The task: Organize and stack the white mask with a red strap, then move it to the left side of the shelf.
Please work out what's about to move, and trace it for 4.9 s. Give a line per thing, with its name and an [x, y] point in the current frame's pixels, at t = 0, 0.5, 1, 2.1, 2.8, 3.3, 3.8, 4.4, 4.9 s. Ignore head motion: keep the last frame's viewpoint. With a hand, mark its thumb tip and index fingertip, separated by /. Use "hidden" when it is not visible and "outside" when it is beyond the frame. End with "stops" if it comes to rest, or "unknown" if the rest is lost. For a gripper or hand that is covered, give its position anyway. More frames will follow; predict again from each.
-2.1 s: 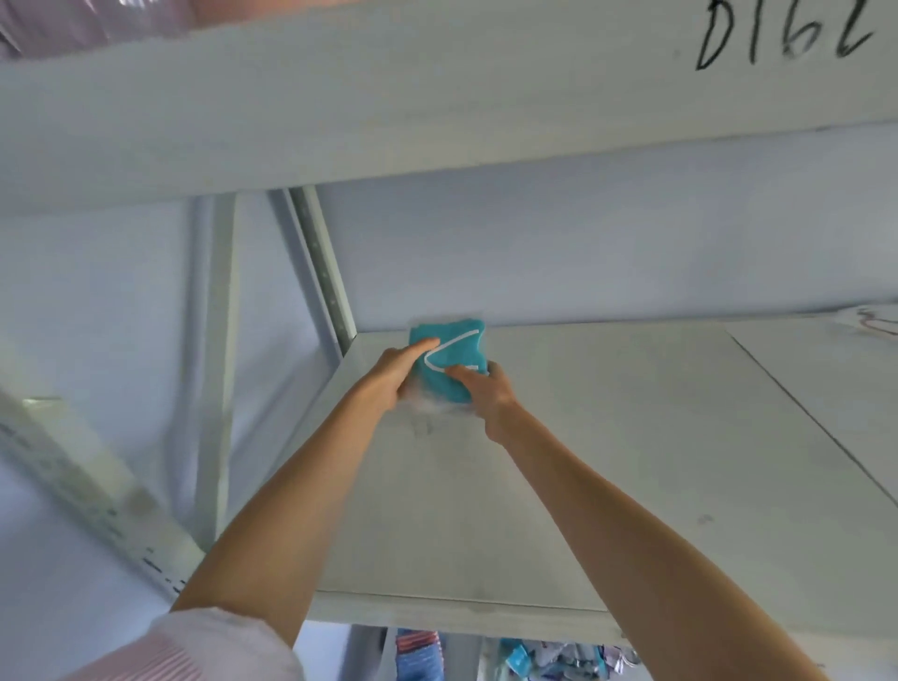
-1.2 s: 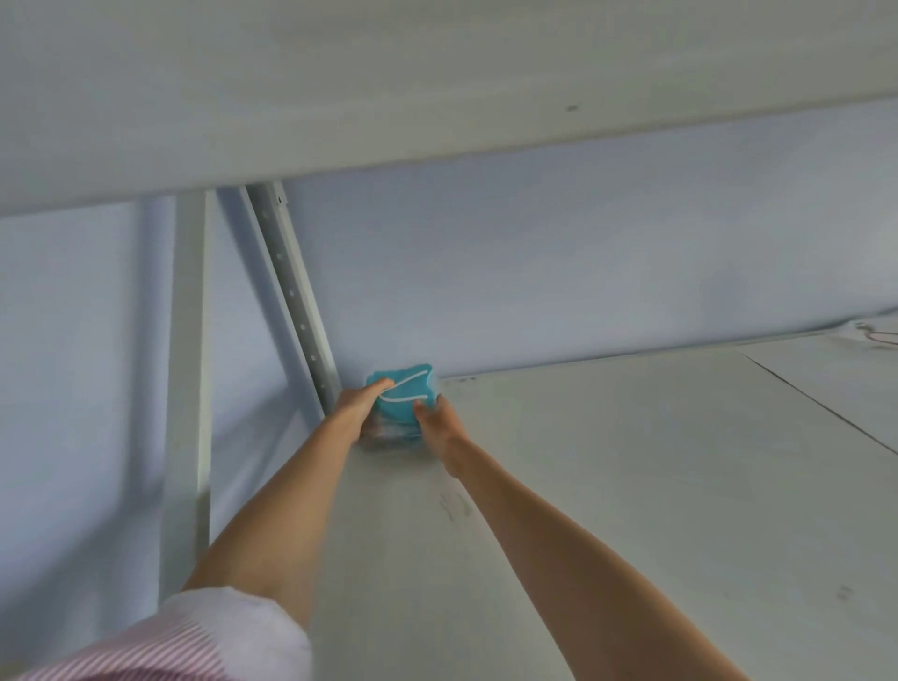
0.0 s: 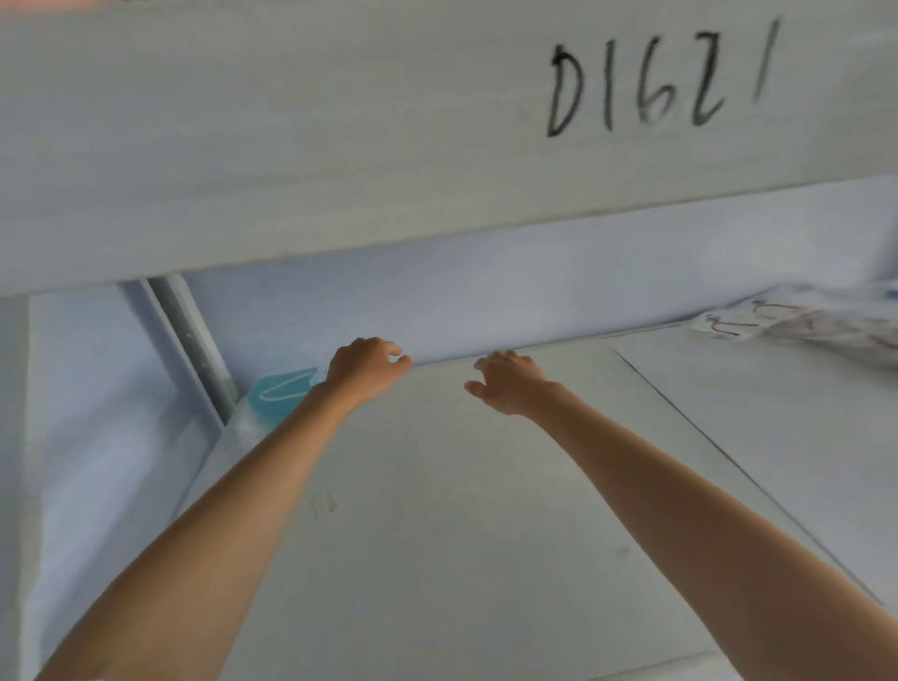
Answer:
left hand: [406, 354]/[402, 353] [637, 355]/[610, 353] [815, 361]/[774, 356] outside outside outside outside [884, 358]/[882, 352] [879, 352]/[870, 350]
right hand: [467, 379]/[479, 362] [700, 368]/[693, 351] [845, 374]/[829, 352] outside outside outside outside outside outside

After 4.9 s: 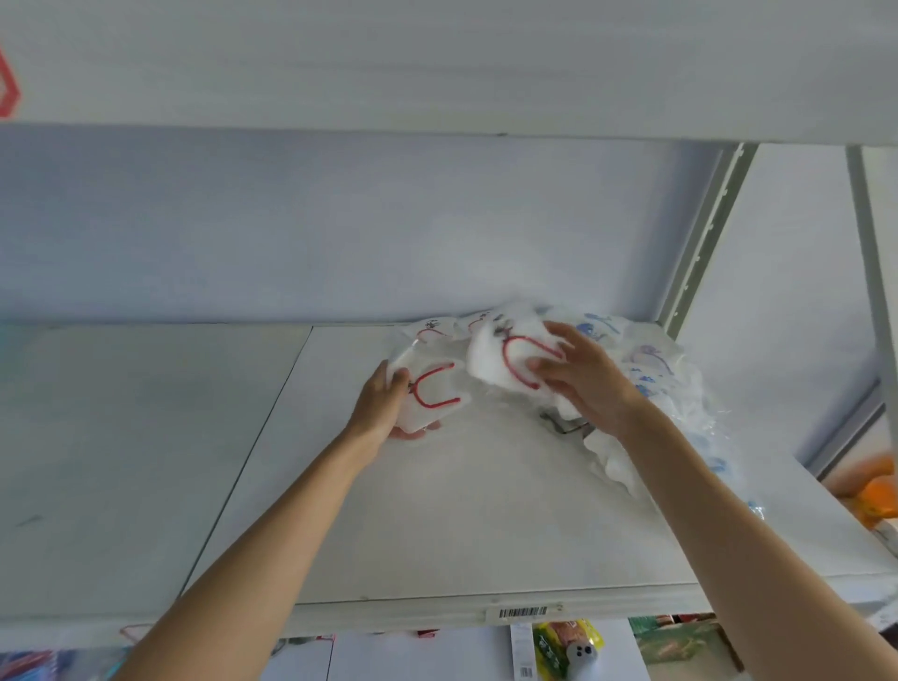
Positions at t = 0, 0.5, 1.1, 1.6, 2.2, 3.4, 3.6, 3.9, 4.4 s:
white mask with red strap: [516, 354] [441, 388] [404, 373] [412, 374] [414, 385] [410, 363] [405, 367] hidden hidden
white mask with red strap: hidden hidden [517, 371] [528, 372] [573, 361] [434, 395] [429, 397] [444, 389] hidden
white mask with red strap: hidden hidden hidden hidden [531, 383] [532, 384] [561, 363] [552, 328] [463, 384]
left hand: [405, 371]/[414, 368] [424, 374]/[423, 373] [388, 359]/[386, 364] [393, 359]/[391, 360] [397, 368]/[395, 367] [411, 375]/[400, 370] [408, 379]/[394, 374] [428, 367]/[412, 360] [450, 367]/[436, 356]
right hand: [531, 365]/[539, 327] [458, 380]/[482, 339] [516, 360]/[556, 345] [536, 372]/[561, 332] [582, 362]/[600, 336] [533, 384]/[567, 373] [563, 365]/[581, 337] [555, 339]/[558, 298] [472, 372]/[488, 326]

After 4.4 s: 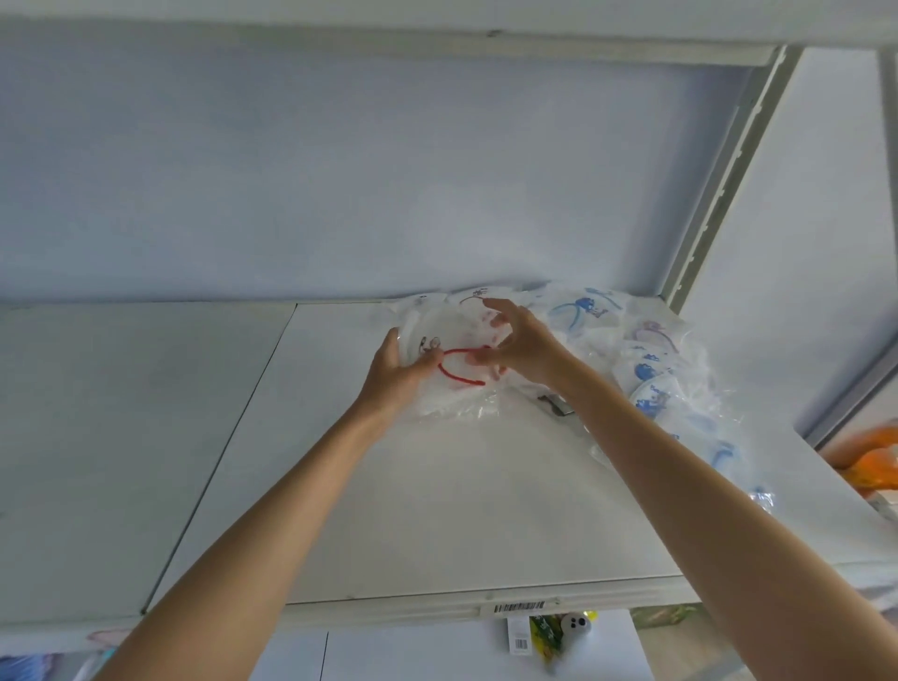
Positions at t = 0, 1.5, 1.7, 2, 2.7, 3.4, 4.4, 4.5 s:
white mask with red strap: [456, 365] [432, 350] hidden hidden hidden hidden hidden hidden
white mask with red strap: hidden [502, 348] [477, 362] [429, 360] [426, 361] hidden hidden hidden
white mask with red strap: hidden hidden hidden hidden [555, 312] [420, 360] [403, 345] hidden
white mask with red strap: hidden hidden hidden hidden [528, 369] [528, 369] [470, 353] [456, 360]
left hand: [442, 347]/[427, 336] [421, 332]/[411, 334] [417, 327]/[417, 336] [414, 351]/[398, 342] [409, 349]/[393, 343] [406, 350]/[391, 349] [395, 332]/[397, 330] [398, 330]/[399, 333]
right hand: [466, 352]/[483, 302] [539, 329]/[536, 297] [508, 348]/[515, 311] [505, 331]/[524, 320] [561, 320]/[576, 291] [503, 329]/[523, 317] [478, 350]/[479, 311] [460, 356]/[470, 313]

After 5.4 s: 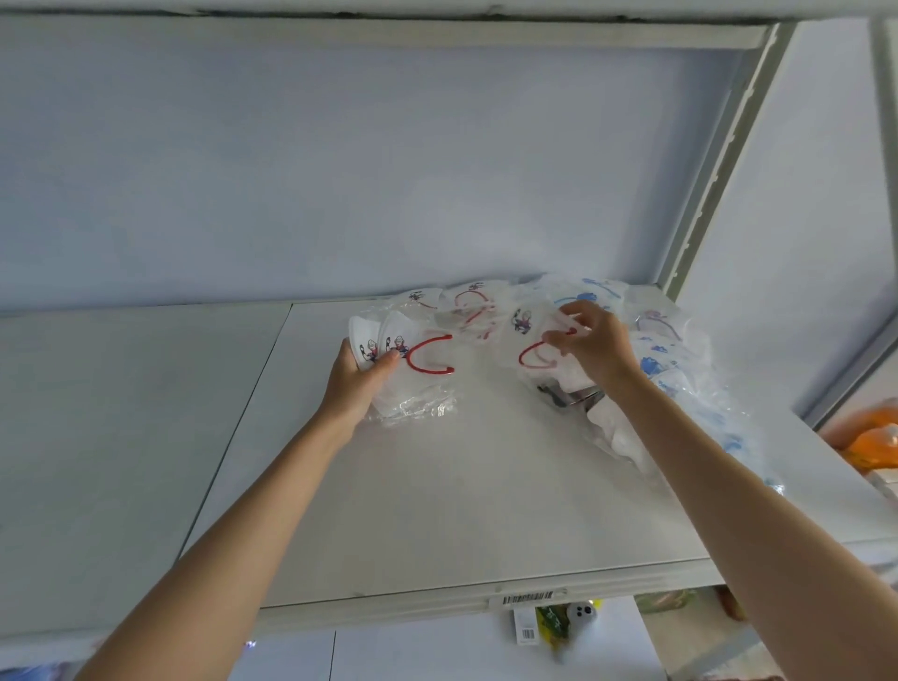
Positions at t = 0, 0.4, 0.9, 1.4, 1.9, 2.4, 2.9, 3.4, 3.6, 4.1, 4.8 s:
white mask with red strap: [540, 344] [478, 354] [448, 351] [407, 336] [383, 335] [414, 337] [420, 344] hidden hidden hidden hidden
white mask with red strap: hidden hidden hidden hidden [538, 333] [576, 317] [486, 364] [407, 340] [393, 336] [391, 325] [393, 332]
left hand: [398, 351]/[383, 344] [410, 336]/[406, 327] [426, 348]/[418, 328] [402, 335]/[387, 330] [375, 332]/[360, 327] [408, 335]/[393, 330] [433, 339]/[425, 332] [382, 343]/[369, 330] [372, 337]/[355, 325] [367, 327]/[357, 312] [368, 336]/[357, 323]
right hand: [545, 337]/[556, 314] [480, 343]/[485, 300] [452, 334]/[454, 332] [498, 303]/[500, 319] [535, 318]/[540, 326] [615, 303]/[606, 295] [501, 330]/[481, 321] [494, 293]/[509, 295] [481, 293]/[498, 288] [492, 325]/[498, 331] [494, 338]/[506, 320]

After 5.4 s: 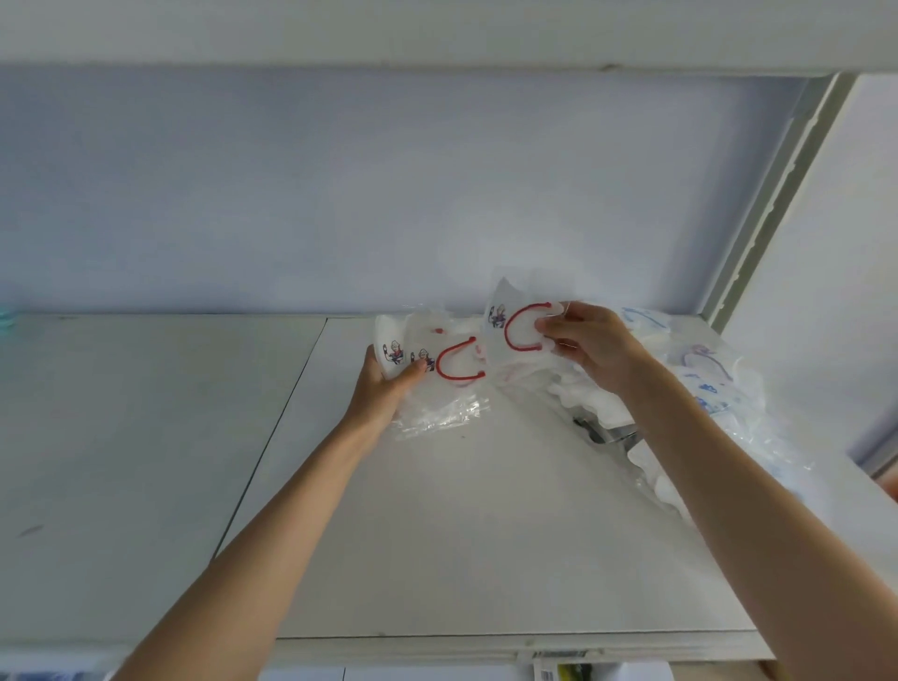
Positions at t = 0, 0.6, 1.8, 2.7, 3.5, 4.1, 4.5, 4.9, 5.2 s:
white mask with red strap: [522, 326] [474, 360] [307, 365] [326, 371] [395, 368] hidden hidden hidden hidden
white mask with red strap: hidden hidden [418, 365] [440, 352] [453, 404] [449, 368] [449, 390] [437, 382] [400, 362]
left hand: [424, 359]/[407, 350] [417, 355]/[413, 350] [311, 366]/[289, 356] [325, 371]/[306, 358] [399, 374]/[385, 354] [409, 375]/[390, 362] [421, 370]/[417, 364] [433, 371]/[420, 358] [399, 364]/[380, 350]
right hand: [536, 330]/[533, 320] [498, 358]/[509, 356] [431, 363]/[476, 363] [458, 358]/[473, 344] [473, 404]/[469, 377] [488, 373]/[496, 365] [476, 364]/[473, 355] [455, 362]/[470, 350] [491, 330]/[490, 336]

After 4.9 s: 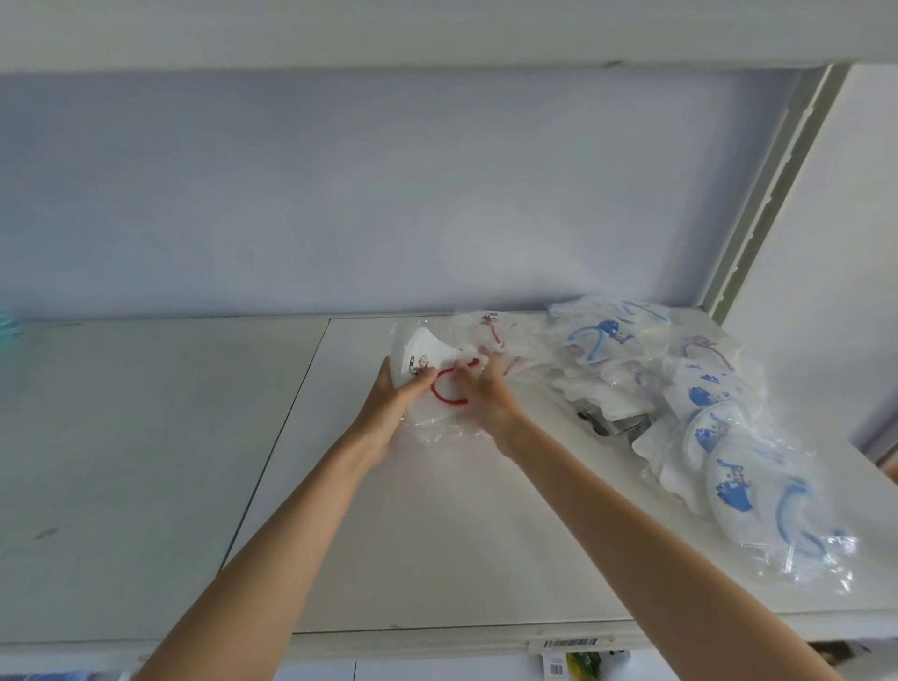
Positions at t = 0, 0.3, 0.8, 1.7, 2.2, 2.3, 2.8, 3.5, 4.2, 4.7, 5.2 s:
white mask with red strap: [442, 379] [405, 360] [401, 352] [430, 357] hidden hidden hidden hidden hidden hidden hidden
white mask with red strap: [491, 331] [491, 331] [485, 330] [493, 351] [419, 361] [407, 356] [394, 339] [412, 364] hidden hidden hidden
white mask with red strap: hidden hidden hidden hidden hidden [486, 335] [500, 330] [527, 337] [453, 362] [408, 358] [411, 359]
white mask with red strap: hidden hidden hidden hidden hidden hidden [496, 371] [496, 371] [500, 373] [502, 375] [521, 349]
left hand: [438, 368]/[425, 355] [404, 362]/[385, 348] [397, 354]/[381, 338] [427, 355]/[411, 342] [410, 367]/[399, 354] [397, 362]/[388, 350] [386, 348]/[381, 329] [407, 365]/[394, 346] [412, 355]/[407, 346] [381, 368]/[367, 353] [385, 368]/[369, 354]
right hand: [459, 359]/[474, 346] [494, 326]/[493, 332] [496, 338]/[533, 339] [513, 334]/[514, 314] [465, 323]/[469, 321] [499, 317]/[516, 321] [508, 334]/[524, 330] [548, 345]/[553, 328] [476, 368]/[476, 313] [510, 372]/[557, 355] [532, 352]/[540, 337]

